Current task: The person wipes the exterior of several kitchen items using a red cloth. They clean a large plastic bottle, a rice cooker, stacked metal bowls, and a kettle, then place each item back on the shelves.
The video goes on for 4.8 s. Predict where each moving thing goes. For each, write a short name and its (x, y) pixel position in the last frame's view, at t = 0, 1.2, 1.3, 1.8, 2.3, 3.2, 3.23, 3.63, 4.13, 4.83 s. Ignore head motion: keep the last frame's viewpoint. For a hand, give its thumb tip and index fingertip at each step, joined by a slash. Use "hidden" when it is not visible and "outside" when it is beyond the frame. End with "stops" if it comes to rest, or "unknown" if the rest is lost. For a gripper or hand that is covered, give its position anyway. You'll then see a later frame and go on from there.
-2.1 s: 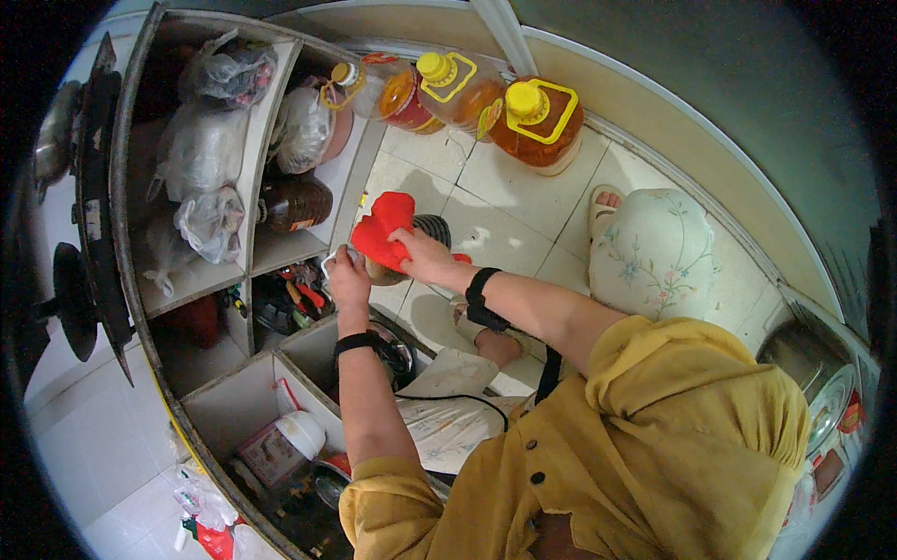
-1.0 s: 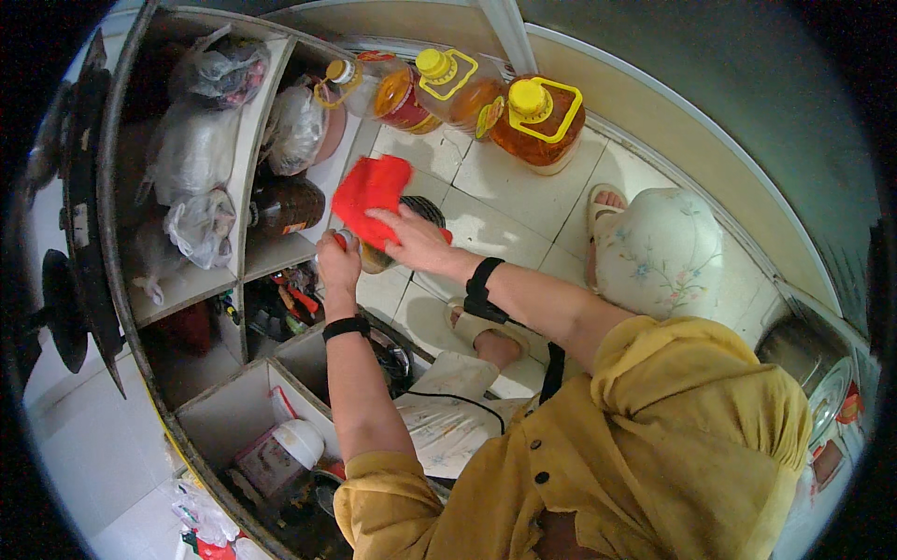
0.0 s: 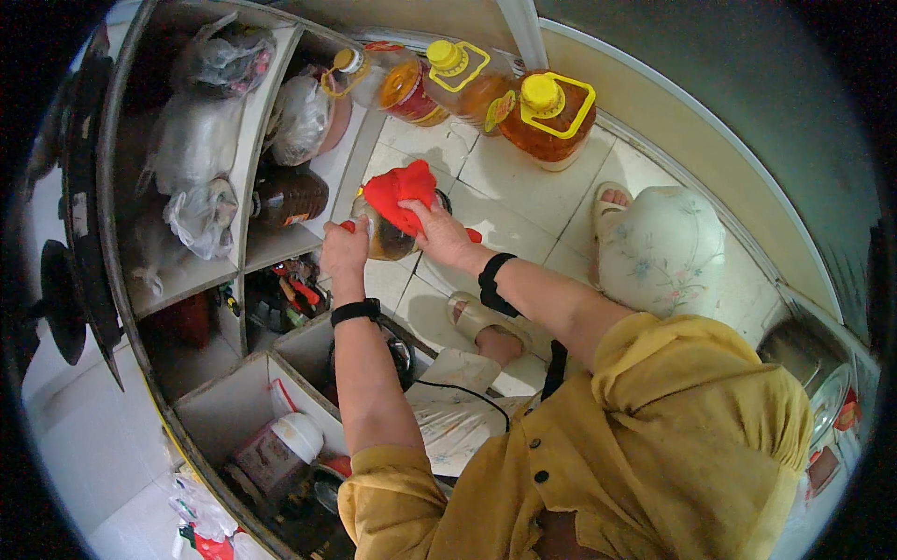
red cloth: (399, 193) (359, 194) (362, 206) (480, 228) (461, 188) (407, 149) (401, 154) (278, 245) (313, 268) (293, 312)
large dark plastic bottle with red cap: (385, 231) (405, 231) (404, 233) (410, 207) (416, 207) (419, 158) (415, 162) (399, 152) stops
left hand: (364, 218)/(334, 231) (340, 207)/(352, 216) (332, 216)/(342, 218) (351, 200)/(357, 200) (348, 185)/(350, 192) (350, 128)/(355, 119) (341, 134)/(346, 124) (265, 243)/(274, 212) (264, 262)/(281, 224) (247, 332)/(250, 299)
right hand: (419, 231)/(404, 199) (403, 231)/(380, 208) (410, 238)/(384, 217) (478, 224)/(456, 204) (452, 169)/(424, 144) (407, 126)/(390, 99) (397, 128)/(379, 102) (344, 285)/(280, 247) (343, 295)/(296, 268) (279, 303)/(262, 290)

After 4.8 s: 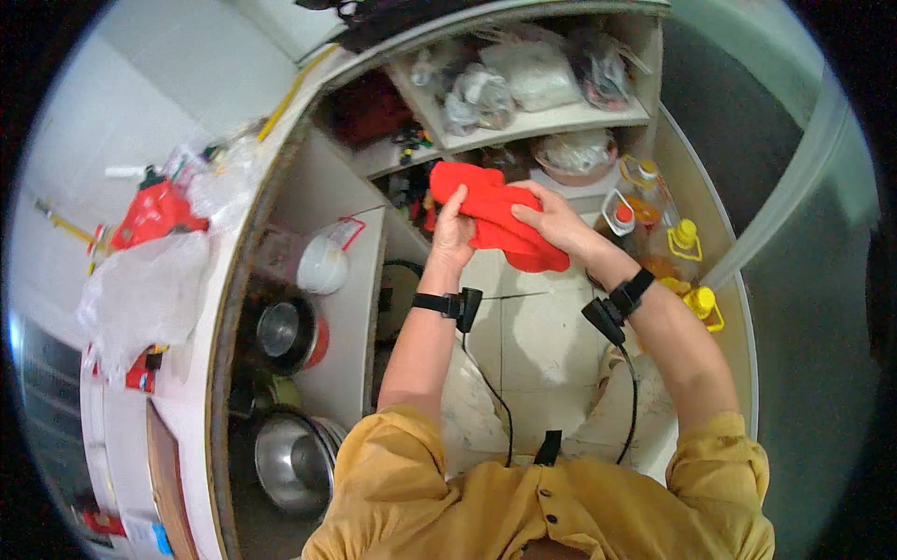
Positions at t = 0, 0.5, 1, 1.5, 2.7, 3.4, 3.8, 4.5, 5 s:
red cloth: (498, 217) (542, 224) (517, 236) (498, 256) (478, 290) (498, 290) (500, 290) (439, 316) (427, 309)
round black and bronze electric cooker: (399, 297) (399, 297) (399, 297) (399, 297) (409, 305) (429, 312) (435, 312) (448, 296) (448, 296)
left hand: (460, 183)/(478, 175) (516, 194)/(532, 193) (495, 213)/(510, 212) (473, 240)/(491, 235) (425, 330)/(431, 321) (469, 331)/(474, 326) (484, 325)/(488, 323) (428, 304)/(432, 302) (443, 321)/(430, 304)
right hand: (511, 204)/(505, 186) (546, 209)/(548, 195) (511, 217)/(511, 207) (498, 260)/(496, 237) (475, 268)/(473, 270) (497, 265)/(494, 267) (499, 265)/(496, 267) (438, 296)/(434, 295) (465, 307)/(464, 307)

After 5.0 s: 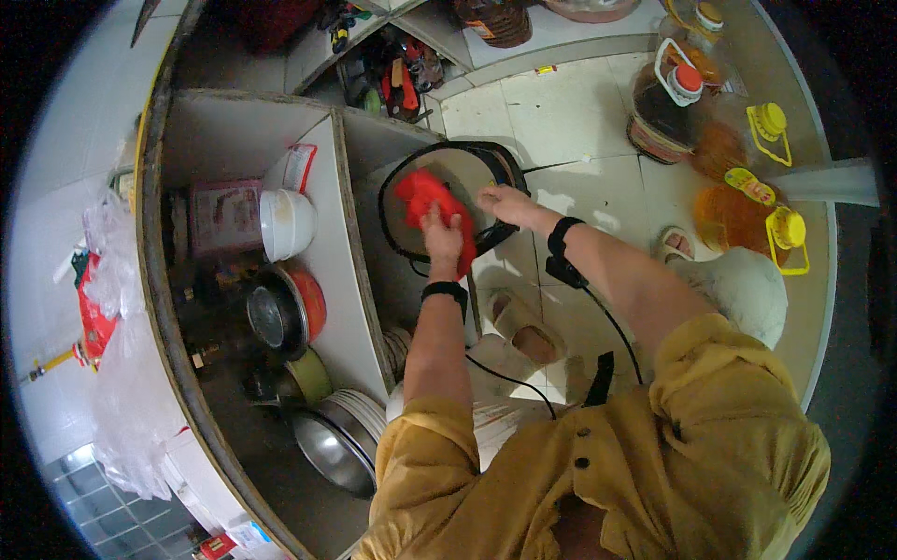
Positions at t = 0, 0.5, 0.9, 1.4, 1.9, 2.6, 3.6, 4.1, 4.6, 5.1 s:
red cloth: (432, 207) (410, 223) (416, 228) (421, 231) (446, 222) (474, 212) (496, 151) (529, 163) (529, 163) (558, 148)
round black and bronze electric cooker: (455, 196) (452, 197) (461, 200) (478, 195) (505, 185) (533, 172) (541, 169) stops
left hand: (455, 217)/(435, 200) (433, 225)/(417, 218) (420, 231)/(413, 232) (426, 235)/(433, 233) (450, 226)/(451, 221) (479, 217)/(482, 211) (456, 132)/(467, 114) (488, 162)/(493, 163) (480, 168)/(488, 163) (480, 174)/(486, 169)
right hand: (478, 200)/(477, 197) (504, 189)/(516, 171) (521, 197)/(530, 184) (543, 188)/(550, 177) (574, 178)/(574, 168) (605, 166)/(602, 155) (498, 147)/(491, 132) (555, 205)/(530, 184) (553, 216)/(529, 193) (564, 185)/(555, 166)

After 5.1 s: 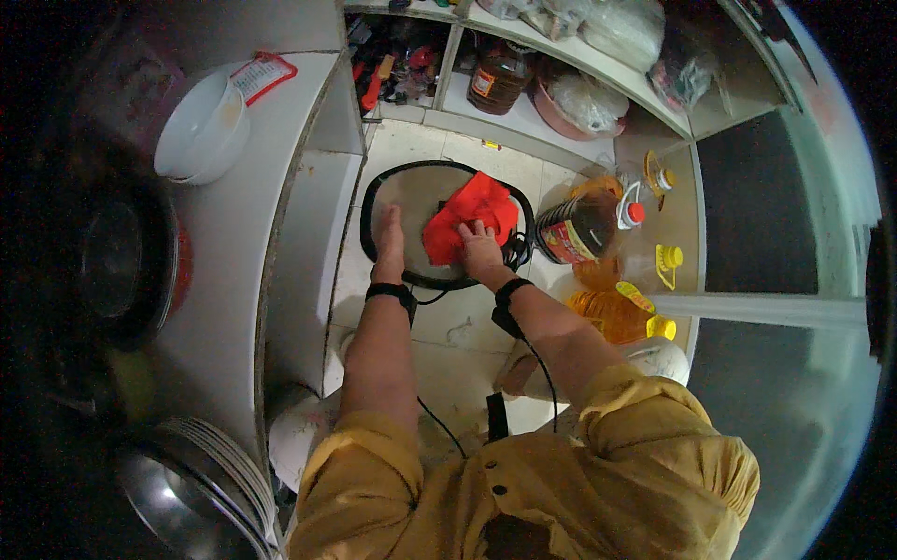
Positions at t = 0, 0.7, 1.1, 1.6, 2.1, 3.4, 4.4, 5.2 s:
red cloth: (471, 214) (445, 207) (455, 206) (424, 221) (422, 193) (450, 217) (423, 224) (474, 211)
left hand: (388, 205)/(388, 204) (426, 203)/(420, 192) (402, 213)/(384, 217) (383, 191)/(388, 176) (319, 170)/(349, 137) (394, 181)/(390, 158) (386, 224)/(375, 231) (378, 231)/(375, 237)
right hand: (461, 249)/(458, 229) (466, 188)/(446, 182) (479, 191)/(449, 189) (492, 172)/(447, 177) (507, 180)/(485, 155) (488, 194)/(484, 151) (433, 262)/(411, 245) (460, 245)/(450, 229)

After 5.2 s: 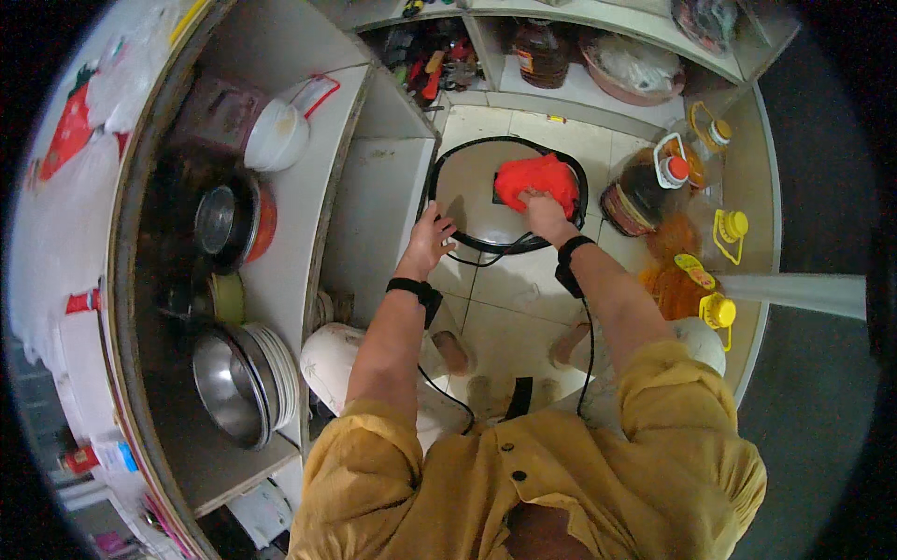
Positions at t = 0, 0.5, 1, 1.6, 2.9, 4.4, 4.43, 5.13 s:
red cloth: (537, 182) (411, 152) (506, 172) (543, 190) (563, 181) (534, 196) (533, 194) (480, 185)
round black and bronze electric cooker: (502, 193) (502, 193) (502, 193) (504, 197) (503, 197) (483, 198) (483, 197) (439, 197)
left hand: (433, 200)/(440, 206) (376, 138)/(411, 122) (419, 181)/(437, 184) (471, 226)/(480, 239) (461, 221)/(480, 226) (435, 222)/(446, 228) (434, 221)/(445, 227) (390, 230)/(404, 231)
right hand: (524, 215)/(516, 200) (425, 196)/(417, 169) (511, 158)/(510, 149) (570, 199)/(584, 196) (574, 204)/(599, 206) (553, 216)/(555, 213) (553, 214)/(555, 212) (499, 207)/(500, 197)

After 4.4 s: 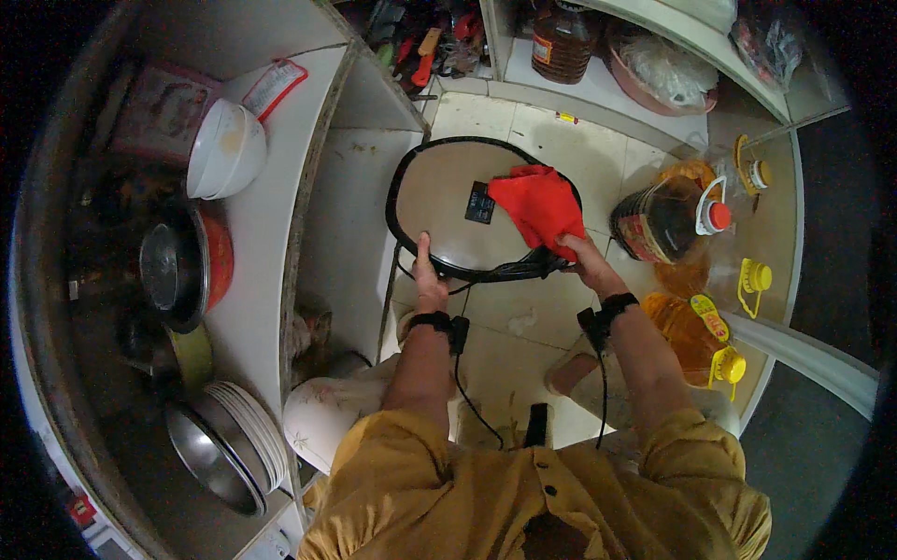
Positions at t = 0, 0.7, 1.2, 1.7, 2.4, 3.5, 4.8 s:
red cloth: (538, 207) (480, 198) (409, 185) (402, 186) (433, 174) (469, 142) (487, 147)
round black and bronze electric cooker: (479, 207) (426, 207) (374, 189) (359, 188) stops
left hand: (422, 234)/(433, 237) (371, 245)/(386, 240) (329, 232)/(342, 233) (368, 235)/(405, 224) (362, 234)/(388, 225) (352, 231)/(376, 225) (337, 228)/(365, 224)
right hand: (562, 235)/(560, 227) (503, 229)/(502, 211) (422, 214)/(427, 201) (421, 208)/(424, 205) (458, 179)/(455, 177) (492, 146)/(483, 142) (500, 150)/(489, 144)

